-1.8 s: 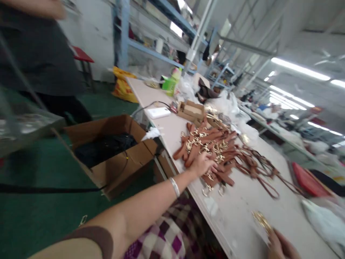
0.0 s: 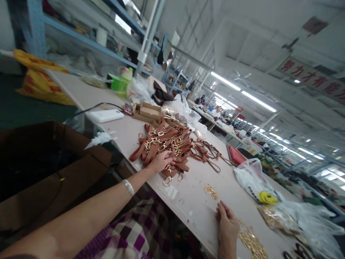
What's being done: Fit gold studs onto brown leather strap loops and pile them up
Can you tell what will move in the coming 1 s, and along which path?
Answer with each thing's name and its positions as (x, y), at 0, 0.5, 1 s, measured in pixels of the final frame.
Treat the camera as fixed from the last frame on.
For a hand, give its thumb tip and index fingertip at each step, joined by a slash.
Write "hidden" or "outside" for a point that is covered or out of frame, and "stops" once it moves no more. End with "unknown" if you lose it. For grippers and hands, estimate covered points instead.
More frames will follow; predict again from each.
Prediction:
brown leather strap loop with gold clasp: (171, 163) (202, 178) (235, 219)
small gold stud: hidden (212, 205) (239, 246)
left hand: (175, 156)/(176, 155) (200, 185)/(198, 182) (229, 231)/(223, 225)
right hand: (219, 203)/(220, 202) (214, 206)/(212, 205) (235, 242)/(233, 241)

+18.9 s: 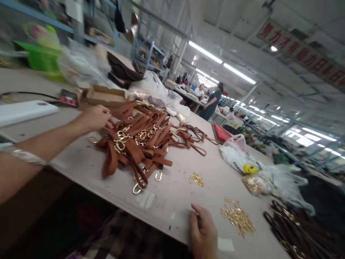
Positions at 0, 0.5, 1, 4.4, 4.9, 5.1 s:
brown leather strap loop with gold clasp: (120, 111) (154, 155) (164, 170) hidden hidden hidden
left hand: (111, 110)/(119, 115) (142, 158)/(149, 157) (159, 182)/(160, 175) (159, 191)/(159, 184) unknown
right hand: (194, 213)/(191, 207) (186, 185)/(187, 178) (183, 187)/(184, 186) unknown

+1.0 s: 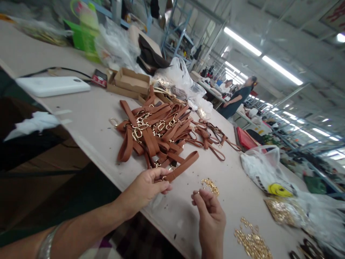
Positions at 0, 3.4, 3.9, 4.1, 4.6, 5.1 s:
brown leather strap loop with gold clasp: (179, 169) hidden hidden hidden (180, 172) (185, 185)
small gold stud: (195, 192) hidden hidden hidden (175, 187) (166, 196)
left hand: (172, 183)/(173, 173) (169, 189)/(169, 181) unknown

